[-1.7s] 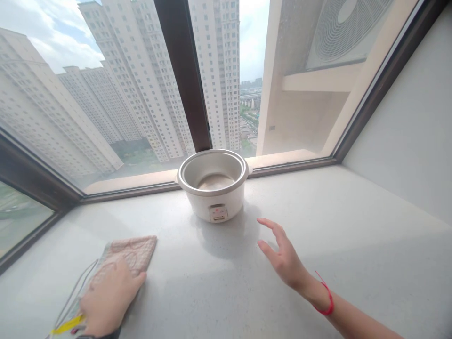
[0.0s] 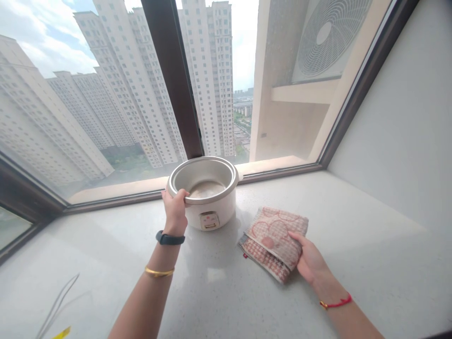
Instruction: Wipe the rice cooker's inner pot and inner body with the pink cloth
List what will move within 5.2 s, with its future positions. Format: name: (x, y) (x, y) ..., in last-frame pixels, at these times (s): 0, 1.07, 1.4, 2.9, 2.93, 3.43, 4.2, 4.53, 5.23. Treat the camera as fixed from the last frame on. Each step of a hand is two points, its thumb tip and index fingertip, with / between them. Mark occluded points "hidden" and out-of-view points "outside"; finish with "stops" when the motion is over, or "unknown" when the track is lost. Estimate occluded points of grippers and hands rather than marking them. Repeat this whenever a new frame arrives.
silver inner pot: hidden (139, 155) hidden (154, 180) (153, 180) (149, 186) (153, 247) (188, 282) (214, 284)
pink patterned cloth: (274, 243) (267, 248) (275, 241) (136, 210) (129, 208) (178, 211) (199, 246) (215, 285) (228, 294)
right hand: (285, 233)/(283, 228) (273, 240)/(270, 235) (277, 231)/(274, 227) unknown

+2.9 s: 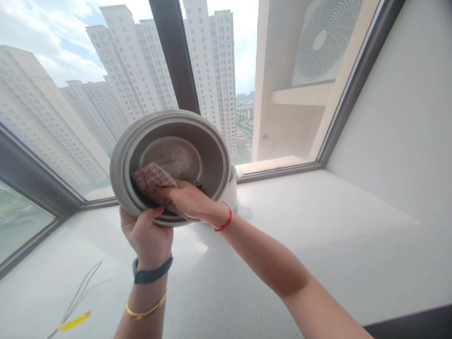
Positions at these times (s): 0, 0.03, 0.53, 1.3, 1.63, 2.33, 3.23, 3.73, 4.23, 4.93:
silver inner pot: (171, 168) (170, 168) (167, 172) (170, 217) (196, 247) (217, 257) (218, 257) (228, 257) (226, 260) (231, 253)
pink patterned cloth: (160, 185) (157, 184) (189, 189) (204, 223) (218, 256) (229, 269) (231, 268) (243, 270) (230, 277) (254, 259)
left hand: (164, 207)/(141, 194) (162, 207)/(141, 195) (153, 207)/(133, 196) (131, 226)/(134, 193) (167, 245)/(179, 202) (189, 241)/(205, 210) (182, 267)/(163, 247) (194, 259)/(167, 238) (186, 263)/(168, 243) (201, 246)/(191, 217)

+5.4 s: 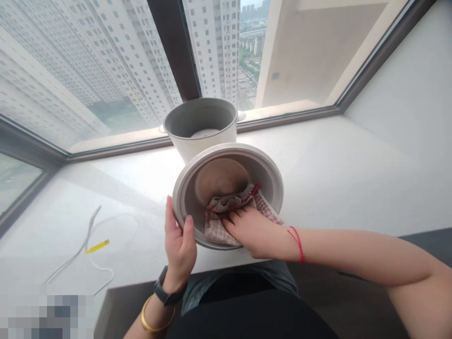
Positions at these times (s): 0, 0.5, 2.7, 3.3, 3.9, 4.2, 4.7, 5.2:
silver inner pot: (227, 196) (224, 205) (225, 212) (221, 215) (213, 205) (217, 206) (229, 215) (229, 219)
pink patterned cloth: (234, 213) (249, 203) hidden (225, 193) (265, 193) (335, 177) (237, 157) (288, 183)
left hand: (191, 216)/(168, 196) (181, 192)/(170, 170) (186, 204)/(172, 181) (185, 210)/(175, 184) (179, 202)/(164, 177) (180, 202)/(170, 180) (189, 202)/(185, 182) (198, 219)/(189, 192)
right hand: (243, 240)/(226, 223) (250, 224)/(248, 223) unknown

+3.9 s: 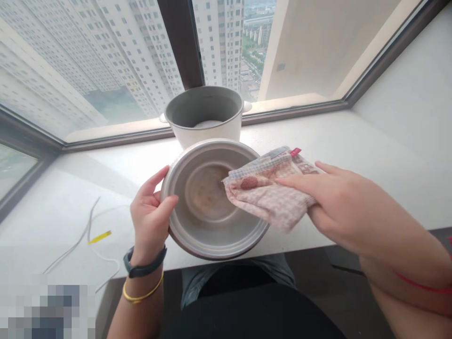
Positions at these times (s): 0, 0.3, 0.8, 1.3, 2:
silver inner pot: (216, 198) (220, 199) (232, 209) (232, 212) (248, 188)
pink patterned cloth: (272, 186) (347, 172) (242, 149) (294, 178) (286, 155)
left hand: (181, 193)/(165, 168) (182, 193)/(171, 171) (191, 194)/(187, 174) (201, 212)/(192, 184) (242, 225)/(232, 225)
right hand: (301, 198)/(277, 188) (358, 170)/(351, 167) (251, 160)/(243, 157) (307, 179)/(294, 174) (279, 201)/(272, 168)

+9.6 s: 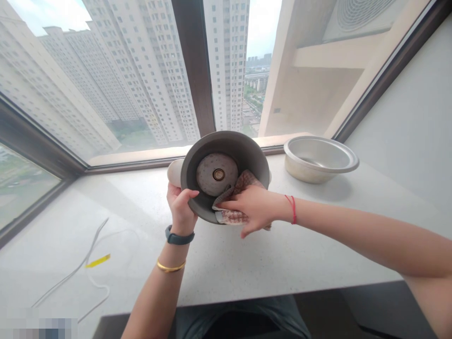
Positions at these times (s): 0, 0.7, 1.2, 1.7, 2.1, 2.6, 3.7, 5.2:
white rice cooker body: (222, 177) (221, 180) (216, 173) (214, 172) (216, 174) hidden (216, 175) (234, 177)
pink patterned cloth: (237, 200) (245, 188) (232, 195) (230, 194) (243, 183) (241, 183) (242, 184) (233, 205)
left hand: (197, 191)/(187, 170) (198, 164)/(199, 146) (203, 143)/(192, 123) (205, 201)/(193, 189) (196, 192)/(189, 171) unknown
right hand: (240, 232)/(216, 204) (250, 204)/(238, 205) (234, 210)/(217, 204) (229, 212)/(214, 204) (244, 198)/(234, 198) (234, 197)/(235, 200) (236, 199)/(234, 200) (241, 216)/(220, 210)

